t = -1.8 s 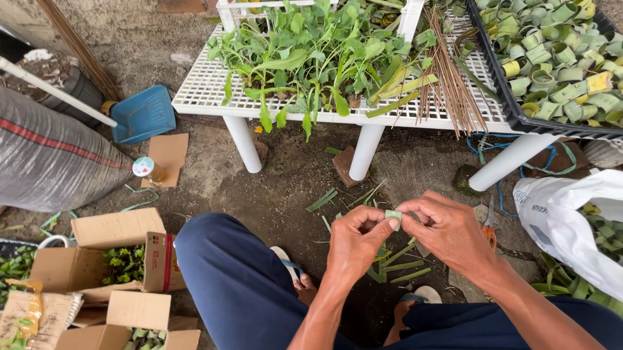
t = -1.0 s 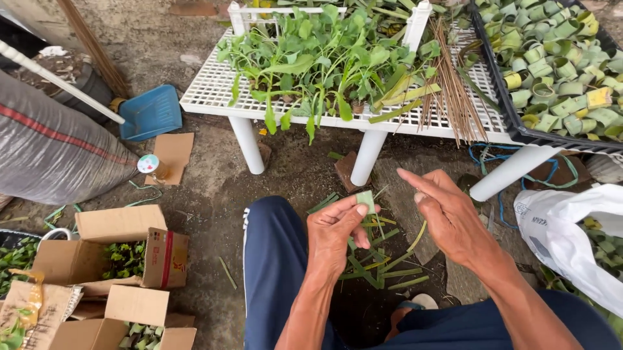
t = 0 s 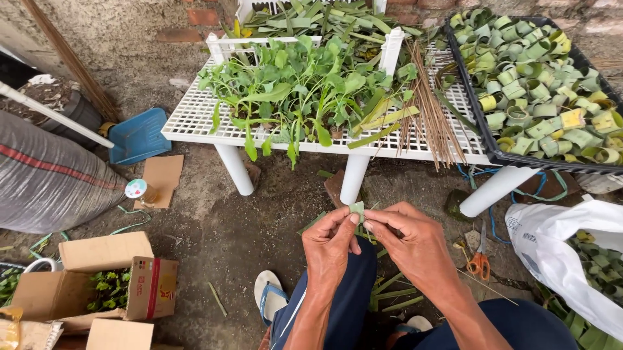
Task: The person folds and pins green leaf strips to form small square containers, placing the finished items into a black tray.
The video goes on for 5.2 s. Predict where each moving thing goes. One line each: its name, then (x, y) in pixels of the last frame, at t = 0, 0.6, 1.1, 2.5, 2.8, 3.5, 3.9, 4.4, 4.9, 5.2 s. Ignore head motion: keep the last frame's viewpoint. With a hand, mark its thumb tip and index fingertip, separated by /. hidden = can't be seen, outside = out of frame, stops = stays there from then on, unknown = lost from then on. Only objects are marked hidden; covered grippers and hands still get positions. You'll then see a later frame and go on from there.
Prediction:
small pale green leaf ring: (356, 211) (369, 222) (392, 240) (400, 252) (395, 240) (388, 240) (374, 235) hidden hidden hidden
thin brown pinning stick: (477, 282) (491, 292) (522, 302) (509, 267) (516, 287) (509, 318) hidden hidden hidden hidden
left hand: (355, 218)/(357, 206) (365, 230)/(369, 221) (391, 243)/(389, 239) (397, 259)/(399, 257) (393, 251)/(395, 249) (382, 248)/(389, 246) (377, 246)/(380, 240) (350, 248)/(358, 241) (324, 244)/(330, 241) (326, 194)/(334, 195)
right hand: (371, 229)/(364, 208) (376, 236)/(372, 221) (409, 259)/(402, 241) (415, 263)/(403, 258) (403, 252)/(399, 246) (395, 253)/(392, 253) (397, 245)/(394, 238) (551, 165)/(546, 164) (585, 90)/(591, 87) (465, 107)/(465, 107)

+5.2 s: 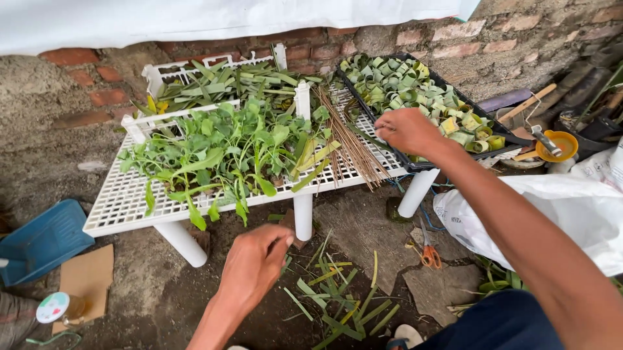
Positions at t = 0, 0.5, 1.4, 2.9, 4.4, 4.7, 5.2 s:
grey-green leaf strip: (368, 137) (352, 157) (308, 211) (243, 222) (282, 234) (284, 234) (279, 229)
yellow-green leaf strip: (311, 176) (311, 176) (311, 176) (313, 174) (325, 148) (315, 143) (287, 233)
left hand: (287, 242)/(294, 240) (269, 283)/(273, 281) (294, 206)/(300, 202) (233, 199)/(254, 198) (284, 212)/(299, 213) (283, 208)/(300, 212) (288, 214)/(301, 216)
right hand: (378, 134)/(378, 133) (373, 140)/(373, 145) (313, 212)/(306, 207) (314, 191)/(309, 170) (333, 151)/(331, 145) (333, 152)/(327, 152) (306, 276)/(296, 267)

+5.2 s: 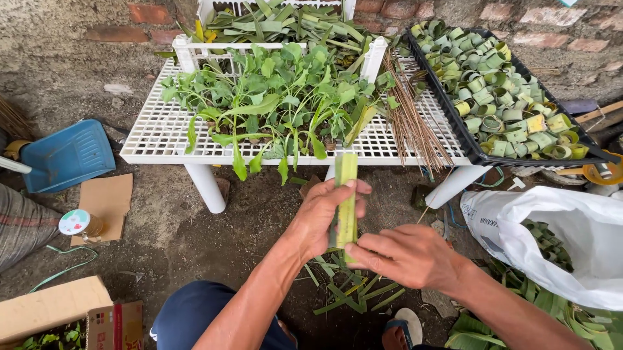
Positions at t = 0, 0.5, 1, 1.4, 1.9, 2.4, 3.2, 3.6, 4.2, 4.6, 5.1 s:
grey-green leaf strip: (337, 199) (274, 144) (271, 139) (268, 141) (307, 153) (334, 160) (335, 193) (315, 209) (317, 233) (358, 260) (349, 264)
yellow-green leaf strip: (348, 206) (288, 174) (284, 173) (282, 175) (317, 190) (340, 194) (349, 194) (332, 206) (338, 239) (378, 270) (364, 278)
broad green leaf strip: (360, 124) (360, 124) (360, 134) (389, 130) (378, 168) (370, 170) (339, 181) (315, 193) (323, 224) (372, 247) (359, 254)
narrow leaf sliver: hidden hidden hidden hidden hidden hidden (361, 217) (361, 231) hidden hidden hidden
left hand: (352, 186)/(365, 191) (294, 163)/(305, 143) (288, 163)/(301, 145) (285, 161)/(299, 145) (328, 163)/(338, 165) (376, 178)/(369, 177) (355, 185)/(366, 192) (332, 201)/(345, 201) (340, 228)/(348, 221) (381, 257)/(389, 270) (366, 257)/(386, 281)
right hand: (360, 254)/(356, 243) (376, 134)/(376, 132) (359, 123)/(374, 129) (382, 125)/(390, 126) (380, 160)/(381, 166) (387, 183)/(379, 176) (368, 235)/(363, 236) (383, 251)/(374, 255) (396, 275)/(390, 259) (384, 244)/(376, 250) (366, 257)/(351, 232)

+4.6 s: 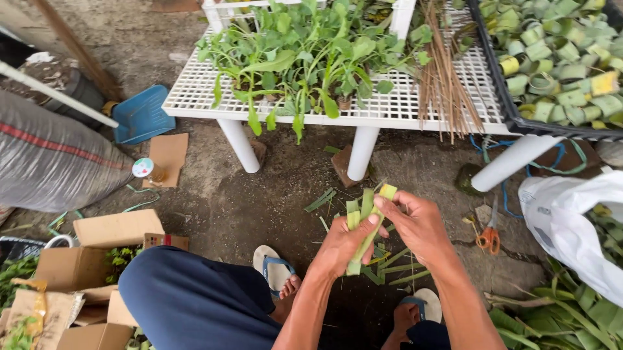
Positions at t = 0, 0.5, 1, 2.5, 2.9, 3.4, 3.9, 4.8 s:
grey-green leaf strip: (352, 216) (335, 214) (332, 218) (372, 170) (354, 169) (337, 181) (370, 204) (368, 205)
yellow-green leaf strip: (372, 228) (350, 231) (345, 247) (392, 191) (377, 190) (363, 203) (392, 228) (391, 222)
broad green leaf strip: (367, 204) (344, 204) (337, 223) (378, 164) (361, 168) (350, 178) (385, 199) (379, 201)
left hand: (376, 216)/(383, 230) (352, 210)/(370, 236) (346, 212)/(361, 232) (391, 173)/(397, 176) (379, 174)/(389, 172) (370, 189)/(377, 189) (399, 215)/(407, 220) (395, 211)/(405, 216)
right hand: (380, 203)/(372, 208) (353, 210)/(346, 186) (362, 225)/(356, 208) (394, 255)/(411, 252) (391, 257)/(387, 235) (401, 214)/(399, 196) (415, 202)/(413, 184) (408, 199)/(409, 183)

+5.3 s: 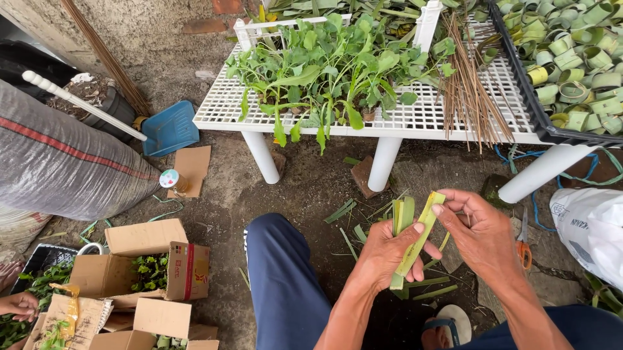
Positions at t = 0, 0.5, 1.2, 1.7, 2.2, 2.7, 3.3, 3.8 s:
thin brown pinning stick: hidden hidden hidden hidden hidden hidden (473, 289) (458, 284)
grey-green leaf strip: (397, 216) (407, 223) (436, 229) (396, 216) (392, 224) (392, 219) (377, 217) (382, 223)
yellow-green leaf strip: (418, 234) (433, 242) (475, 240) (447, 224) (425, 229) (433, 227) (418, 228) (429, 236)
broad green leaf strip: (408, 213) (420, 222) (449, 232) (404, 214) (401, 220) (404, 216) (388, 215) (396, 220)
left hand: (425, 224)/(431, 235) (440, 233)/(441, 246) (474, 249)/(464, 250) (424, 221)/(427, 216) (418, 227)/(420, 206) (430, 224)/(429, 219) (423, 234)/(419, 230) (427, 237)/(432, 232)
right hand: (437, 212)/(439, 195) (459, 226)/(460, 199) (498, 220)/(500, 205) (460, 226)/(459, 213) (431, 232)/(430, 215) (441, 224)/(436, 217) (441, 230)/(429, 216) (440, 227)/(429, 230)

